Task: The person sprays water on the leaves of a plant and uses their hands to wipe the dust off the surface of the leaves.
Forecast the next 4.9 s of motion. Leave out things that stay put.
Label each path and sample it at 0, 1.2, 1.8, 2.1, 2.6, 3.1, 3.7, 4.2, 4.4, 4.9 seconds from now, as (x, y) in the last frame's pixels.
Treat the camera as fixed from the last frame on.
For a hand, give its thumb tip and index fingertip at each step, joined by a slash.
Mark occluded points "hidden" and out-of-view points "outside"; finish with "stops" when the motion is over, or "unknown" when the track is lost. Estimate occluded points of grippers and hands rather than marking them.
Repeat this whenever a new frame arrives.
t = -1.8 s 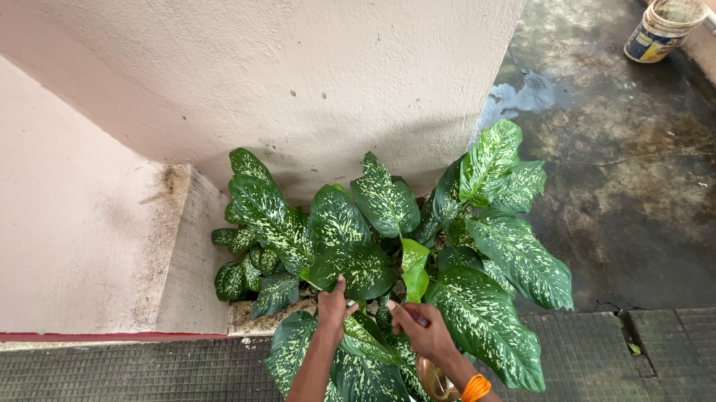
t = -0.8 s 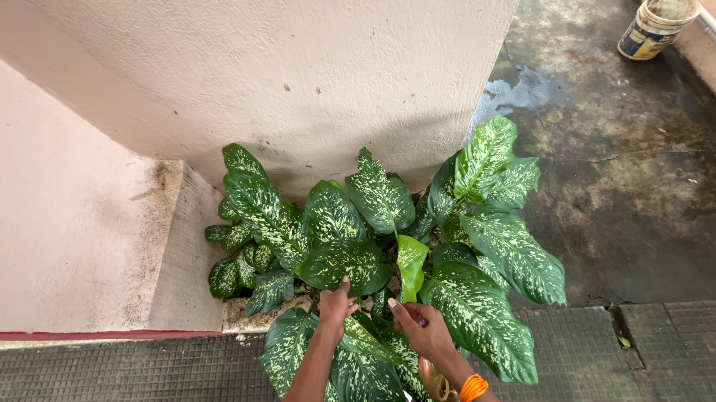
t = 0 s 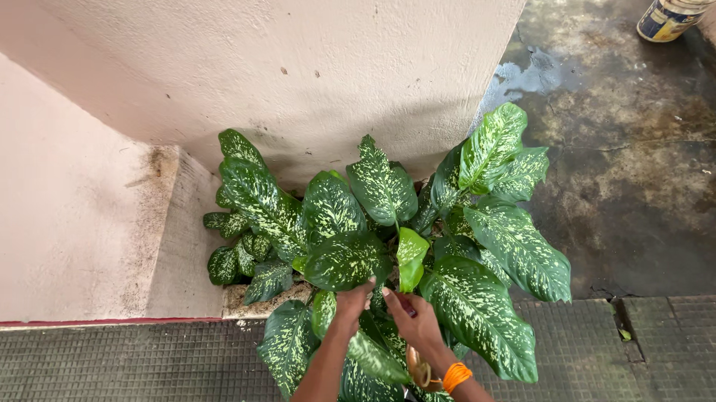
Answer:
amber spray bottle: (418, 357) (420, 354) (415, 348) (414, 351) (417, 349) (453, 369) (458, 359) (426, 351) (420, 349) (422, 345)
dark green speckled leaf: (348, 260) (340, 261) (342, 263) (356, 265) (360, 270) (325, 275) stops
light green young leaf: (411, 258) (411, 258) (411, 258) (411, 258) (411, 258) (414, 263) (384, 260) (378, 264) stops
left hand: (373, 277)/(363, 277) (345, 276)/(344, 279) (371, 269)/(379, 283) (348, 263)/(344, 242) (350, 278)/(338, 254) (417, 256)/(393, 240) (371, 264)/(374, 264) (362, 266)/(358, 245) (359, 266)/(357, 245) (355, 268)/(357, 250)
right hand: (389, 294)/(391, 302) (398, 283)/(402, 306) (399, 272)/(393, 286) (395, 276)/(392, 299) (400, 280)/(399, 302) (416, 307)/(421, 329) (431, 290)/(431, 316) (394, 286)/(395, 307) (390, 286)/(385, 299) (397, 276)/(395, 293)

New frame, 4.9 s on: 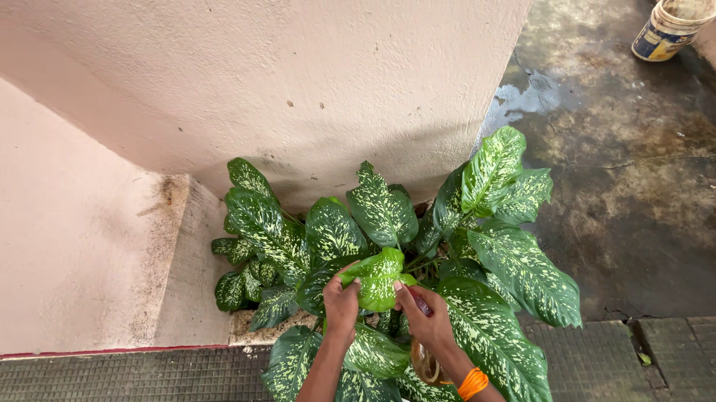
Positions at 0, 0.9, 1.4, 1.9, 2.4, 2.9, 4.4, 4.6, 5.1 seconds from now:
amber spray bottle: (427, 356) (445, 361) (445, 351) (445, 359) (455, 365) (436, 369) (440, 388) (444, 386) (445, 380)
light green young leaf: (377, 279) (380, 283) (374, 282) (362, 283) (367, 280) (375, 278) (364, 283) (365, 284) (387, 284)
left hand: (358, 281)/(359, 263) (351, 286)/(352, 272) (341, 286)/(343, 282) (328, 288)/(329, 283) (331, 287)/(333, 284) (334, 281)/(344, 279) (318, 289)/(334, 286) (317, 291)/(335, 289) (353, 283)/(342, 276)
right hand: (400, 287)/(398, 305) (421, 287)/(420, 311) (424, 277)/(422, 299) (419, 282)/(420, 307) (421, 296)/(423, 314) (387, 315)/(389, 322) (395, 321)/(411, 345) (400, 316)/(416, 344) (402, 315)/(407, 331)

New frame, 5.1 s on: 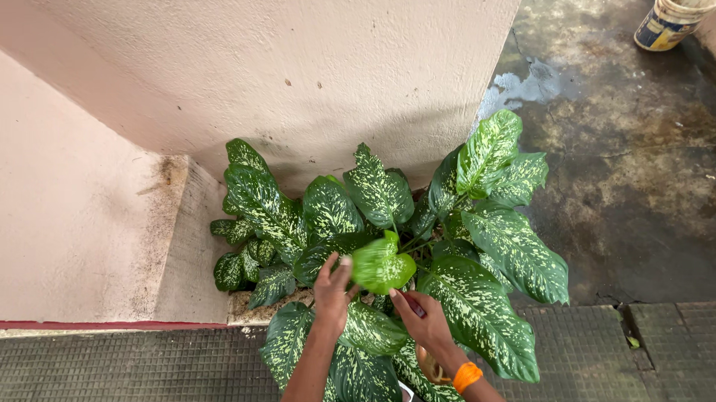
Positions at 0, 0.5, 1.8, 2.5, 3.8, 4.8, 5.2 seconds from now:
amber spray bottle: (431, 358) (430, 360) (435, 369) (440, 370) (434, 397) (519, 339) (500, 346)
light green young leaf: (380, 265) (392, 263) (368, 256) (368, 257) (383, 249) stops
large green speckled leaf: (479, 315) (479, 315) (479, 315) (479, 315) (479, 315) (454, 304) (450, 308)
left hand: (347, 261)/(336, 255) (395, 280)/(388, 263) (349, 263)/(349, 270) (346, 265)/(348, 273) (399, 331)/(404, 329) (439, 311)/(438, 311) (412, 302)/(424, 298)
right hand: (393, 294)/(397, 310) (396, 297)/(398, 308) (407, 297)/(408, 319) (422, 292)/(422, 304) (436, 315)/(426, 331) (482, 268)/(475, 288) (455, 285)/(449, 299)

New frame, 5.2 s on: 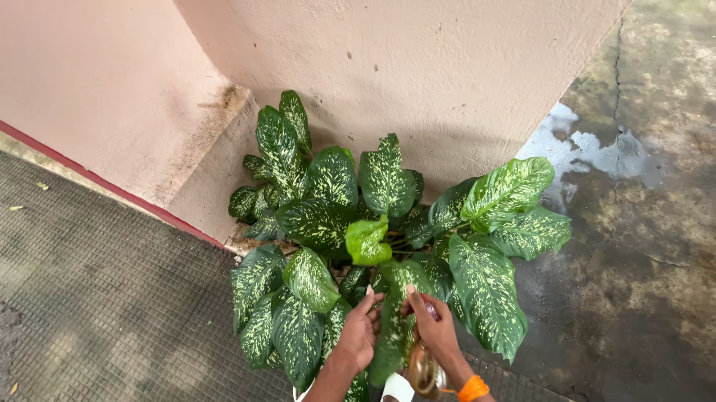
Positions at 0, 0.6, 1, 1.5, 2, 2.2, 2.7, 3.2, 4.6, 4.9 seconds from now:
amber spray bottle: (426, 364) (414, 350) (399, 341) (402, 342) (400, 352) (399, 349) (413, 355) (421, 353) (411, 367) (415, 368)
large green speckled leaf: (396, 309) (381, 303) (374, 281) (372, 259) (368, 261) stops
left hand: (370, 291)/(385, 295) (364, 328)/(353, 296) (348, 282)/(347, 270) (338, 257)/(351, 259) (326, 254)/(347, 243) (325, 254)/(345, 243) (325, 260)/(346, 249) (324, 261)/(344, 253) (317, 259)/(339, 248) (316, 259)/(337, 248)
right hand: (414, 294)/(405, 304) (400, 274)/(392, 292) (379, 276)/(372, 284) (367, 275)/(370, 296) (367, 287)/(367, 306) (379, 277)/(378, 304) (399, 280)/(393, 302) (413, 276)/(405, 295) (375, 303)/(377, 321) (376, 305)/(382, 328)

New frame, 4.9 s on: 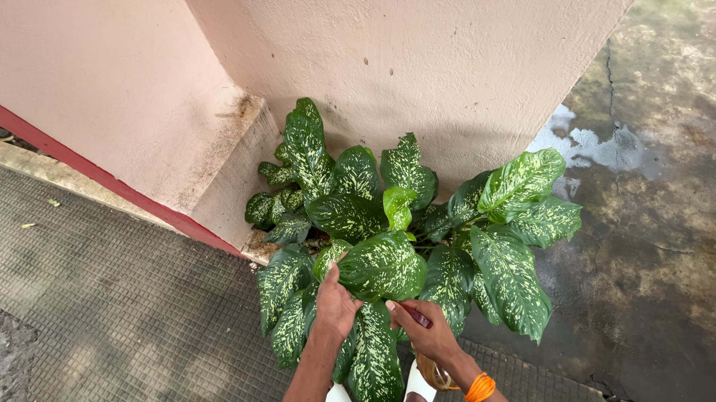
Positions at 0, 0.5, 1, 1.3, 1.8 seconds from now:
amber spray bottle: (434, 366) (428, 352) (412, 339) (425, 350) (439, 369)
left hand: (331, 263)/(350, 253) (321, 265)/(342, 261) (366, 280)/(368, 276) (358, 276)/(365, 278) (342, 263)/(349, 263)
right hand: (393, 306)/(399, 329) (392, 295)/(392, 309) (376, 278)/(373, 285) (388, 285)/(388, 302) (404, 302)/(406, 323)

